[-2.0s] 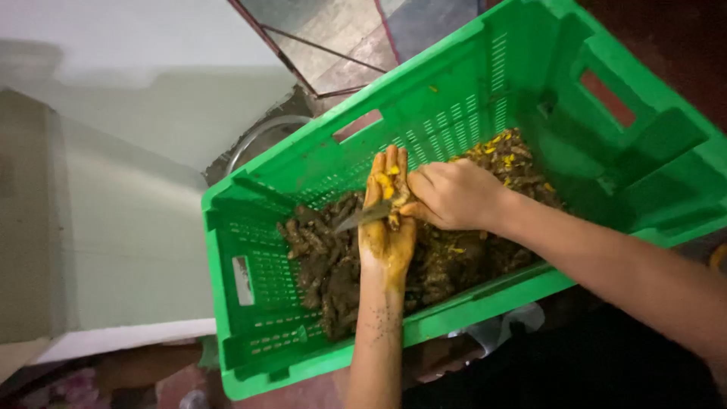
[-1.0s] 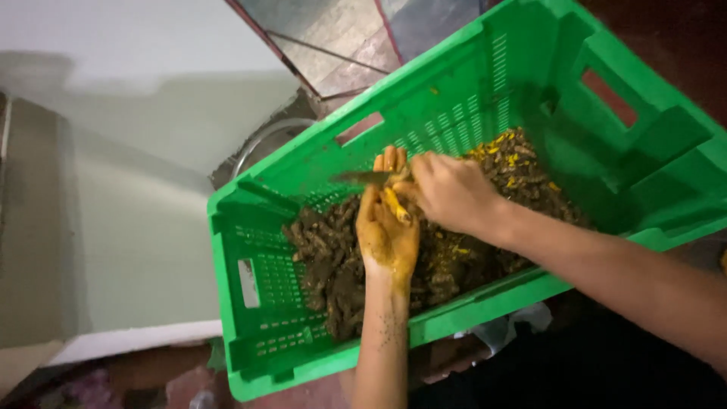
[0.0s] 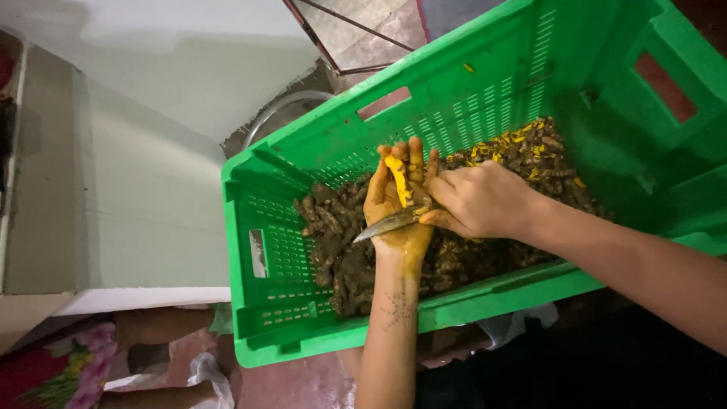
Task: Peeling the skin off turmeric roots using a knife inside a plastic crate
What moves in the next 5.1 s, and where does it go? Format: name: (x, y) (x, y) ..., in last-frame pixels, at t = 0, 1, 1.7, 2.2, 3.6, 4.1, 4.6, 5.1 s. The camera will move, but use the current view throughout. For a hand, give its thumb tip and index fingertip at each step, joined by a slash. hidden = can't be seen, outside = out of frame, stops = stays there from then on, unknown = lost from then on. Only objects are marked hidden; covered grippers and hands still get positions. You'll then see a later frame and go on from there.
small kitchen knife: (409, 216) (415, 159) (416, 149) (411, 161) (415, 156) (438, 124) (421, 169) (424, 157)
slender turmeric root: (401, 184) (409, 187) (408, 182) (424, 187) (402, 174) (430, 159) (425, 173) (424, 168)
left hand: (383, 165)/(386, 148) (396, 163)/(401, 138) (397, 159)/(407, 134) (408, 163)/(419, 144) (373, 167)/(381, 155) (429, 163)/(432, 155) (421, 169)/(423, 151) (421, 166)/(408, 155)
right hand: (421, 221)/(439, 188) (434, 165)/(448, 148) (431, 164)/(458, 149) (423, 171)/(453, 150) (414, 198)/(430, 182) (443, 161)/(448, 150) (439, 173)/(441, 138) (443, 161)/(454, 136)

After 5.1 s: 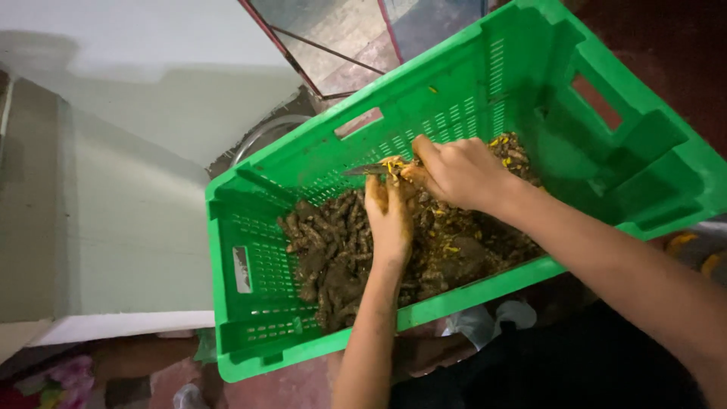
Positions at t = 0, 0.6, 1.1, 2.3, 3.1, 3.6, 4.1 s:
small kitchen knife: (393, 168) (399, 177) (416, 136) (400, 178) (397, 182) (394, 177) (406, 171)
left hand: (392, 177)/(381, 169) (387, 172)/(397, 174) (387, 174)/(399, 176) (394, 169)/(395, 178) (396, 185)/(393, 171) (389, 178)/(395, 176) (390, 181)/(395, 186)
right hand: (409, 171)/(419, 149) (413, 182)/(423, 158) (427, 144)/(442, 137) (414, 180)/(428, 160) (410, 189)/(425, 162) (408, 179)/(427, 151) (419, 169)/(426, 153)

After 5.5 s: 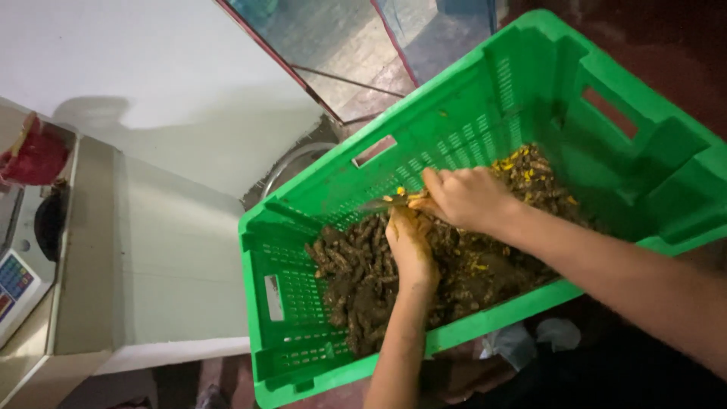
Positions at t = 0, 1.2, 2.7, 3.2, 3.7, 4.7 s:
small kitchen knife: (403, 201) (427, 157) hidden hidden hidden hidden
left hand: (400, 198)/(411, 218) (414, 205)/(432, 201) (457, 248)/(450, 244) (353, 249)/(349, 240) (404, 246)/(386, 243) (363, 187)/(359, 174)
right hand: (421, 200)/(431, 169) (430, 168)/(452, 161) unknown

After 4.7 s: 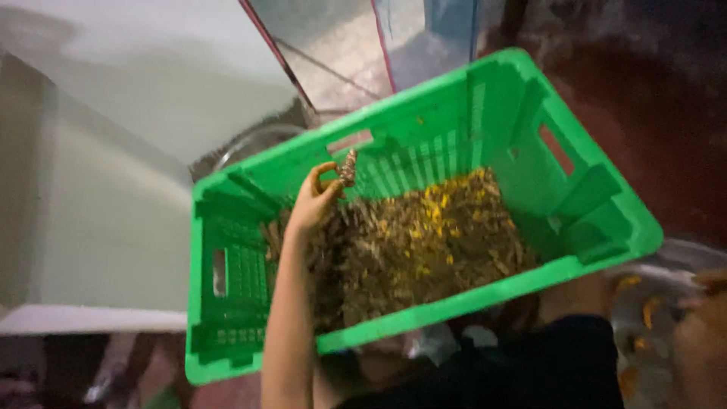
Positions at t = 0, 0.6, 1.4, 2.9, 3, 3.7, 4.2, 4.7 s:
small kitchen knife: hidden (395, 138) (416, 134) (378, 171) (382, 174) (395, 160) (376, 186) (384, 177)
thick ridged turmeric root: (348, 169) (376, 167) (396, 168) (380, 173) (380, 176) (373, 182) (373, 173) (376, 168)
left hand: (339, 181)/(336, 166) (370, 169)/(370, 157) (381, 167)/(379, 163) (383, 181)/(380, 160) (384, 185)/(389, 179) (370, 171)/(381, 178) (373, 185)/(380, 182) (377, 175)/(381, 192)
right hand: (697, 291)/(709, 301) (381, 161)/(385, 162) (392, 146)/(399, 152) (390, 180)/(384, 159) (394, 181)/(390, 161) (397, 170)/(406, 119) (383, 191)/(372, 154) (392, 184)/(380, 153)

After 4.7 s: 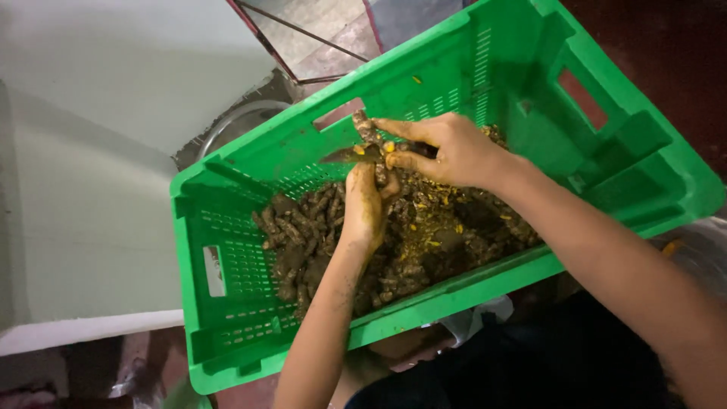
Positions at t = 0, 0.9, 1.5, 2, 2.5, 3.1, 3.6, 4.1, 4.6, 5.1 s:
small kitchen knife: (381, 153) (374, 160) (399, 125) (372, 160) (401, 110) (375, 132) (350, 202) (355, 177) (352, 195) (355, 207)
thick ridged turmeric root: (370, 143) (370, 150) (369, 150) (373, 149) (381, 149) (371, 156) (356, 160) (359, 159) (355, 163) (353, 164)
left hand: (372, 151)/(378, 170) (363, 140)/(378, 165) (359, 138)/(386, 156) (369, 147)/(390, 163) (375, 146)/(400, 160) (353, 142)/(376, 147) (330, 153)/(350, 123) (322, 150)/(353, 122) (313, 157)/(353, 128) (306, 153)/(352, 125)
right hand: (390, 161)/(373, 126) (389, 163)/(367, 131) (403, 119)/(383, 100) (383, 166)/(370, 107) (420, 104)/(386, 108) (382, 140)/(373, 118) (365, 203)/(365, 162) (366, 183)/(379, 153) (358, 195)/(373, 183) (365, 206)/(379, 189)

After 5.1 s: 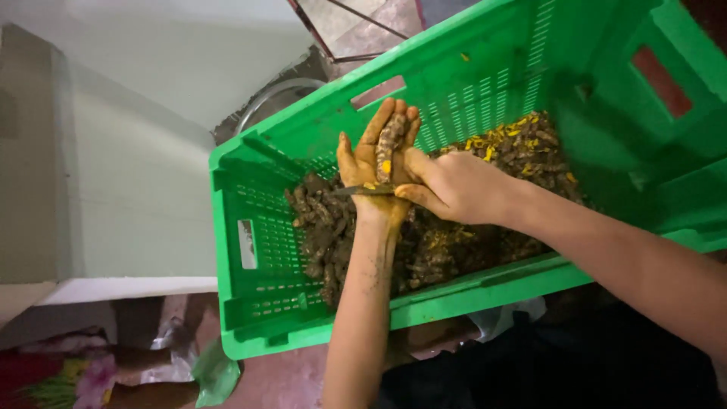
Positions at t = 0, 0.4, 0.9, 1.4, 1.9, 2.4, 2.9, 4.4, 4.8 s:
small kitchen knife: (389, 191) (390, 176) (392, 172) (392, 160) (389, 171) (389, 158) (389, 161) (398, 143) (407, 122)
thick ridged turmeric root: (389, 147) (387, 143) (390, 148) (389, 149) (383, 147) (380, 148) (387, 153) (394, 153) (395, 159)
left hand: (340, 133)/(390, 105) (341, 134)/(386, 103) (340, 134)/(390, 104) (349, 137)/(386, 107) (341, 138)/(378, 107) (342, 141)/(375, 110) (347, 143)/(385, 113) (350, 144)/(393, 116) (348, 155)/(392, 131)
right hand: (399, 191)/(414, 174) (394, 179)/(415, 160) (398, 179)/(413, 165) (403, 169)/(417, 134) (399, 178)/(414, 148) (398, 163)/(421, 135) (401, 168)/(418, 131) (422, 146)/(428, 129) (416, 137)/(441, 117)

